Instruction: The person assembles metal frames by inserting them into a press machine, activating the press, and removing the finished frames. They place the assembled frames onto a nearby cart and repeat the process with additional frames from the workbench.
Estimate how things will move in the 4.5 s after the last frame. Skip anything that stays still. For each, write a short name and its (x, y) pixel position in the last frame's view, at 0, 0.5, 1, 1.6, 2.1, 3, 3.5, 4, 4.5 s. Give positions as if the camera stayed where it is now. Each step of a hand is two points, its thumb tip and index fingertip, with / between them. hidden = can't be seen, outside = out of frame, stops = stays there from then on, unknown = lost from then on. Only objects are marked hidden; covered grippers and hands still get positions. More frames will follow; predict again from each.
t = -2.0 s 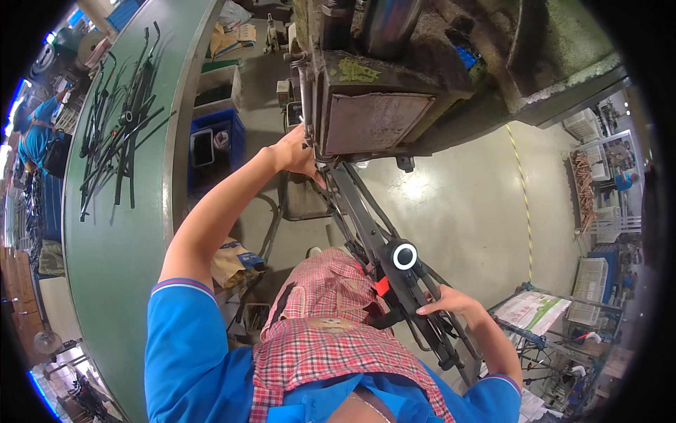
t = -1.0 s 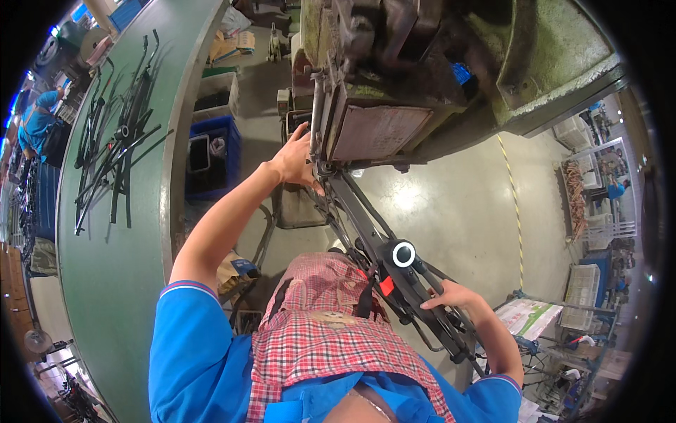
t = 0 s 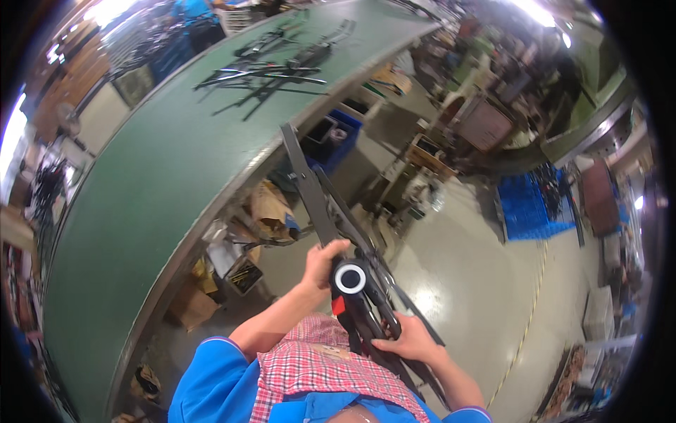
black folding metal stroller frame: (354, 277) (115, 250) (129, 268) (119, 246) stops
black folding metal stroller frame: (275, 66) (275, 66) (275, 66) (275, 66) (275, 66) (275, 66) (275, 66) (275, 66) (265, 115)
left hand: (346, 240)/(342, 246) (83, 322)/(85, 317) (124, 323)/(126, 315) (221, 255)/(217, 244) (310, 269)/(302, 262) (314, 249)/(313, 242) (322, 246)/(319, 237) (254, 152)/(243, 144) (240, 141)/(235, 140)
right hand: (375, 344)/(386, 324) (139, 294)/(124, 282) (145, 279)/(136, 274) (372, 246)/(376, 241) (437, 207)/(439, 205) (437, 190)/(437, 191) (435, 189)/(438, 191) (369, 228)/(374, 216) (312, 121)/(309, 115)

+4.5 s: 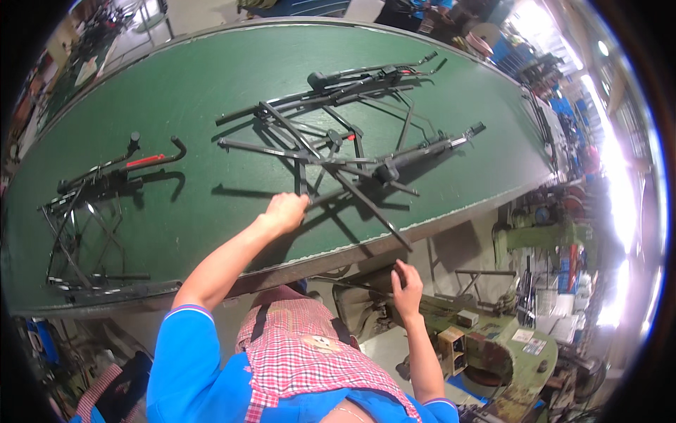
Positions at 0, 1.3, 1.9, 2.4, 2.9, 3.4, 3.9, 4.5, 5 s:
black folding metal stroller frame: (349, 143) (350, 183) (355, 188) (350, 183) (333, 165) (429, 313) outside (369, 412) (387, 420)
left hand: (304, 215)/(298, 206) (294, 283)/(313, 296) (406, 212)/(407, 214) (282, 274)/(286, 267) (339, 216)/(341, 208) outside outside (388, 378)/(374, 380) (395, 382)/(381, 386)
right hand: (397, 273)/(400, 262) (367, 217)/(351, 210) (314, 190)/(285, 158) (329, 239)/(289, 209) (357, 181)/(351, 151) unknown

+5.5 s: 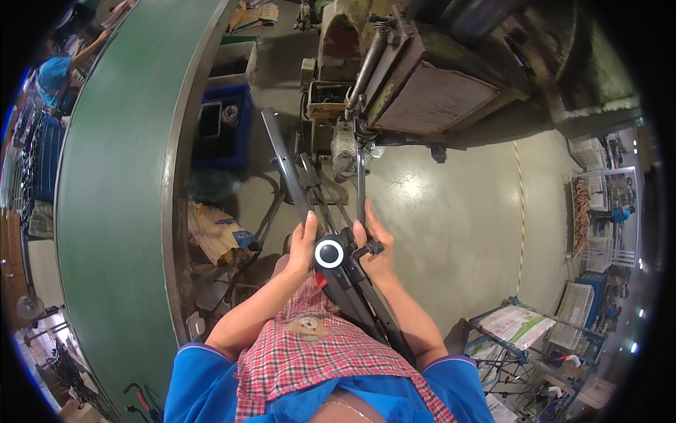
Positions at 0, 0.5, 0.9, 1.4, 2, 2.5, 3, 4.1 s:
black folding metal stroller frame: (336, 259) (337, 256) (335, 255) (336, 252) (338, 252) (342, 257) (346, 259) (365, 248)
left hand: (311, 212)/(320, 228) (300, 191)/(289, 183) (338, 99)/(338, 101) (334, 98)/(326, 94) (357, 167)/(351, 152) (350, 289)/(354, 281) (355, 295)/(356, 289) (381, 303)/(372, 290)
right hand: (358, 224)/(370, 201) (360, 232)/(369, 212) (355, 234)/(369, 214) (353, 231)/(365, 211) (353, 229)/(365, 205) (372, 247)/(364, 234) (368, 241)/(374, 238) (364, 143)/(363, 146)

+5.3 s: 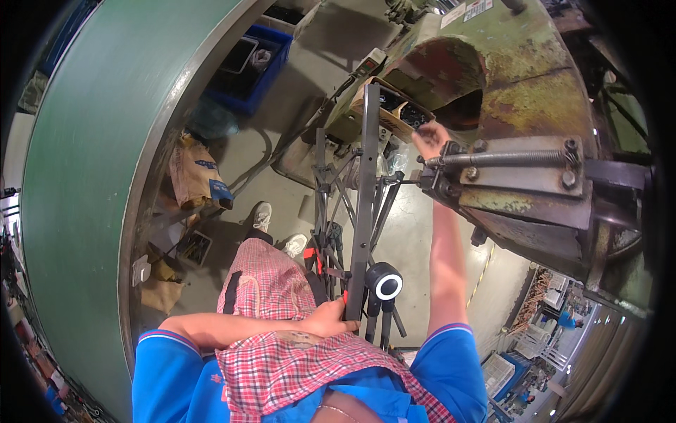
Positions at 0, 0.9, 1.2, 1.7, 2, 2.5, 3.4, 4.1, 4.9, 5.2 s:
black folding metal stroller frame: (361, 270) (360, 263) (356, 267) (374, 278) (376, 275) (382, 275) (356, 293) (132, 348) (99, 317) (91, 284)
left hand: (357, 324)/(353, 302) (361, 313)/(357, 307) (344, 174)/(378, 141) (363, 184)/(393, 154) (360, 183)/(396, 155) (357, 184)/(390, 150) (353, 271)/(350, 274) (107, 411)/(114, 412) (125, 374)/(123, 362) (91, 353)/(94, 349)
right hand: (414, 134)/(420, 129) (377, 329)/(363, 319) (365, 337)/(361, 321) (382, 340)/(380, 332) (386, 340)/(385, 328) (395, 338)/(394, 333) (362, 356)/(369, 339) outside (121, 348)/(106, 350) (224, 300)/(214, 289)

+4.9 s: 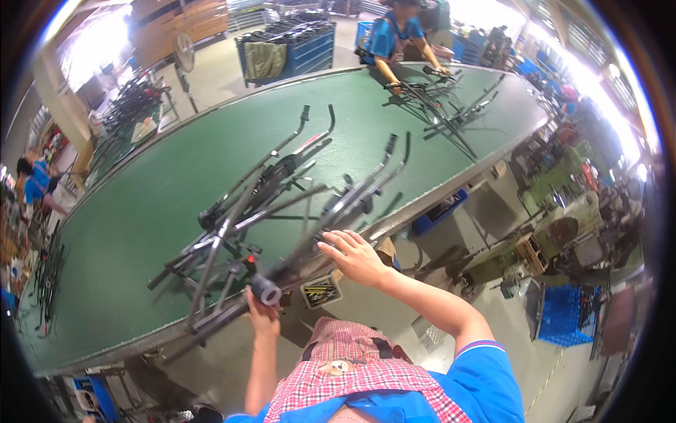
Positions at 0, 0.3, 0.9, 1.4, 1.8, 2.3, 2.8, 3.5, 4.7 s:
black folding metal stroller frame: (277, 233) (278, 212) (272, 190) stops
black folding metal stroller frame: (444, 104) (444, 104) (444, 104) (444, 104) (444, 104) (444, 104) (444, 104) (446, 120) (425, 135)
left hand: (246, 291)/(254, 282) (229, 236)/(223, 239) (464, 303)/(461, 289) (469, 296)/(462, 286) (476, 290)/(471, 281) (478, 289)/(475, 281) (468, 270)/(464, 262) (422, 158)/(417, 156) (423, 194)/(423, 199)
right hand: (340, 261)/(325, 246) (420, 308)/(421, 295) (512, 296)/(512, 293) (513, 284)/(512, 284) (520, 283)/(518, 282) (536, 272)/(533, 272) (494, 300)/(501, 292) (476, 276)/(478, 272) (439, 164)/(439, 161)

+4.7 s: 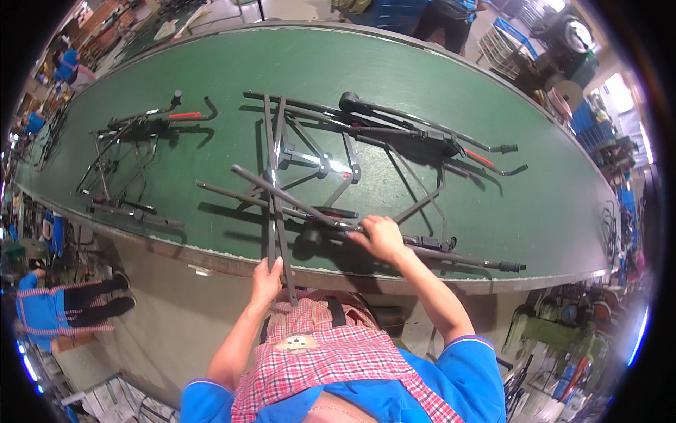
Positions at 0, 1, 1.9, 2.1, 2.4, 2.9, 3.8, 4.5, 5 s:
black folding metal stroller frame: (354, 180) (312, 225) (355, 208) (370, 192) (326, 174) (254, 228) outside outside outside
left hand: (282, 259)/(284, 265) (299, 279)/(305, 286) (413, 282)/(414, 267) (282, 249)/(285, 243) (295, 237)/(306, 235) (262, 274)/(280, 256) (231, 422)/(234, 421) (291, 421)/(281, 415) outside
right hand: (352, 237)/(366, 230) (326, 244)/(319, 224) (327, 247)/(302, 197) (312, 255)/(291, 205) (316, 233)/(301, 200) (279, 265)/(268, 223) outside outside outside

